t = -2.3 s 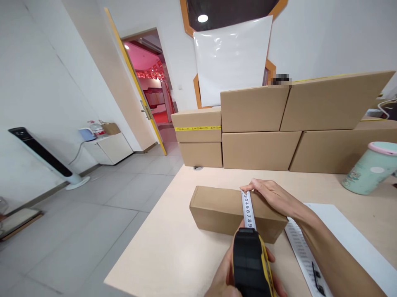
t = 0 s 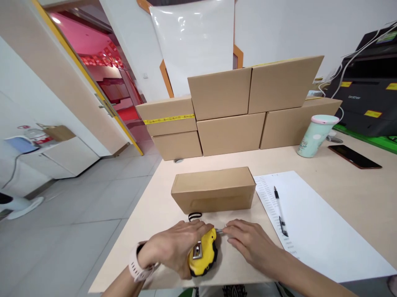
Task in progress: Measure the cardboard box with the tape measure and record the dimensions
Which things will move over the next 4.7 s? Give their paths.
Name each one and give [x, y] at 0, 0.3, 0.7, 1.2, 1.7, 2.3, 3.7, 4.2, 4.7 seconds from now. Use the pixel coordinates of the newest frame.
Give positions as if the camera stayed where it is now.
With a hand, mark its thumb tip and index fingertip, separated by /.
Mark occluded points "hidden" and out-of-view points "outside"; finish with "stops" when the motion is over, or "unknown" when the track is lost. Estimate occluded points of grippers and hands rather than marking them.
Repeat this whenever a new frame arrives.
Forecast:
yellow and black tape measure: [203, 252] [186, 239] stops
black and clear pen: [280, 211] [280, 211] [280, 211] [280, 211] [280, 211] [284, 181] [304, 192] stops
left hand: [189, 283]/[216, 232] [174, 261]/[197, 220] [166, 205]/[163, 194] [175, 184]/[185, 180] [212, 231]/[212, 202] [301, 279]/[304, 252] [314, 265]/[289, 221] stops
right hand: [230, 239]/[220, 241] [262, 196]/[259, 181] [250, 176]/[246, 163] [254, 177]/[245, 172] [266, 185]/[275, 191] [287, 187]/[282, 184] [278, 197]/[290, 206] stops

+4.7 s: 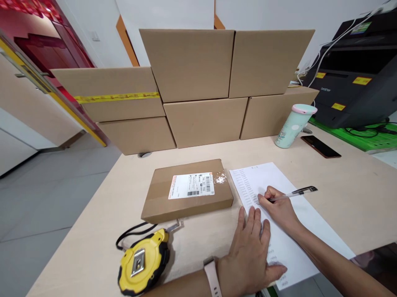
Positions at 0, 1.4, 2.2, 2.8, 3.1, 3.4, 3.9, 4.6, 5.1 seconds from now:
yellow and black tape measure: [144, 263] [144, 263] [144, 263] [144, 263] [144, 263] [144, 263] [149, 261] [128, 186] [123, 192]
black and clear pen: [290, 195] [292, 194] [291, 194] [292, 193] [287, 210] [268, 214] [255, 221] stops
left hand: [294, 274]/[268, 222] [295, 276]/[269, 223] [295, 275]/[268, 222] [293, 274]/[268, 222] [293, 276]/[268, 222] [292, 287]/[270, 241] outside/[138, 248] [84, 188]/[112, 195] [110, 181]/[114, 195]
right hand: [259, 195]/[271, 203] [261, 194]/[273, 202] [261, 195]/[273, 202] [261, 194]/[273, 201] [263, 191]/[264, 191] [265, 196]/[256, 190] [250, 217]/[240, 209] [160, 202]/[155, 185] [227, 181]/[225, 174]

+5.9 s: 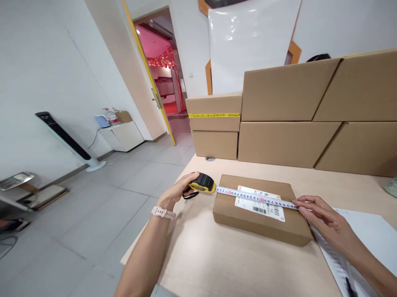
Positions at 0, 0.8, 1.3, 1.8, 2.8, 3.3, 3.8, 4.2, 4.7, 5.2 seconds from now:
yellow and black tape measure: [203, 184] [201, 187] [201, 187] [201, 187] [203, 188] outside [278, 270] [259, 267] [266, 281] [290, 292]
left hand: [200, 176]/[204, 178] [199, 177]/[201, 186] [198, 174]/[196, 188] [198, 175]/[198, 188] [199, 181]/[201, 185] outside/[306, 295] [291, 292]/[282, 256] [261, 263]/[277, 262] [265, 291]/[278, 260] outside/[287, 251]
right hand: [301, 210]/[291, 205] [301, 210]/[292, 205] [300, 207]/[294, 203] [298, 204]/[295, 201] [319, 200]/[315, 195] [311, 181]/[301, 179] [256, 176]/[252, 178] [253, 177]/[252, 182] [255, 182]/[253, 185] [255, 184]/[258, 187]

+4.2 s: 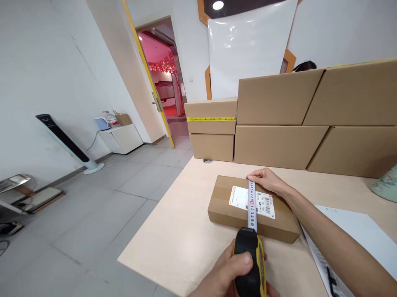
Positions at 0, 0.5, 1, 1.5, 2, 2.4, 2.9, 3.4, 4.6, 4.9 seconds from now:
yellow and black tape measure: [249, 262] [255, 273] [277, 282] [275, 283] [277, 283] [278, 284] [278, 285] [278, 285] [246, 285] [189, 269]
left hand: [248, 253]/[264, 254] [249, 277]/[265, 251] outside/[274, 244] [277, 291]/[267, 237] outside/[268, 237] outside/[268, 237] outside/[269, 238] outside/[270, 239] [249, 278]/[234, 229] [186, 279]/[175, 227]
right hand: [246, 177]/[246, 183] [249, 182]/[247, 186] [249, 184]/[251, 188] [250, 184]/[251, 189] [250, 185]/[250, 189] [250, 185]/[251, 190] [250, 185]/[251, 190] [250, 185]/[251, 190] [260, 172]/[252, 170] [304, 201]/[292, 192]

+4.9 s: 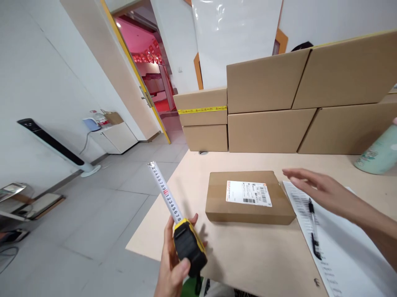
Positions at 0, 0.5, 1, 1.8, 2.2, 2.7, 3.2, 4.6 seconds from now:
yellow and black tape measure: [189, 246] [188, 220] [189, 191] [232, 214] [234, 221] [236, 200] [236, 194] [238, 190]
small cardboard box with shipping label: [249, 198] [249, 195] [246, 171] stops
left hand: [187, 253]/[175, 214] [178, 219]/[184, 196] [175, 186]/[193, 169] [226, 188]/[252, 195] [226, 194]/[256, 202] [224, 177]/[253, 179] [219, 173]/[254, 170] [225, 167]/[253, 168]
right hand: [291, 179]/[282, 173] [294, 223]/[293, 184] [276, 153]/[275, 161] [264, 138]/[252, 143] [262, 140]/[249, 143] [260, 141]/[249, 149] [261, 141]/[250, 149] [263, 139]/[253, 149]

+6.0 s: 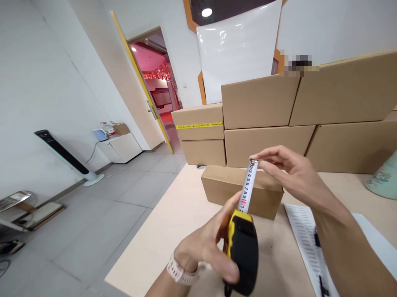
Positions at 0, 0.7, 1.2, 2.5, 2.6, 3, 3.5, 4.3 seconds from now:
yellow and black tape measure: [241, 251] [209, 268] [211, 270] [206, 260] stops
small cardboard box with shipping label: [242, 191] [242, 191] [242, 191] [242, 193] [240, 201] [236, 205] stops
black and clear pen: [321, 262] [321, 262] [321, 262] [321, 262] [321, 262] [321, 262] [327, 291] outside
left hand: [243, 291]/[250, 196] outside/[235, 252] outside/[236, 253] [201, 182]/[205, 175] [196, 192]/[203, 186] [202, 229]/[200, 204] outside outside
right hand: [261, 163]/[257, 160] [279, 218]/[270, 206] [268, 268]/[263, 272] [278, 195]/[276, 180] [277, 207]/[279, 187] [298, 225]/[297, 214] [312, 239]/[310, 237] [344, 233]/[327, 238]

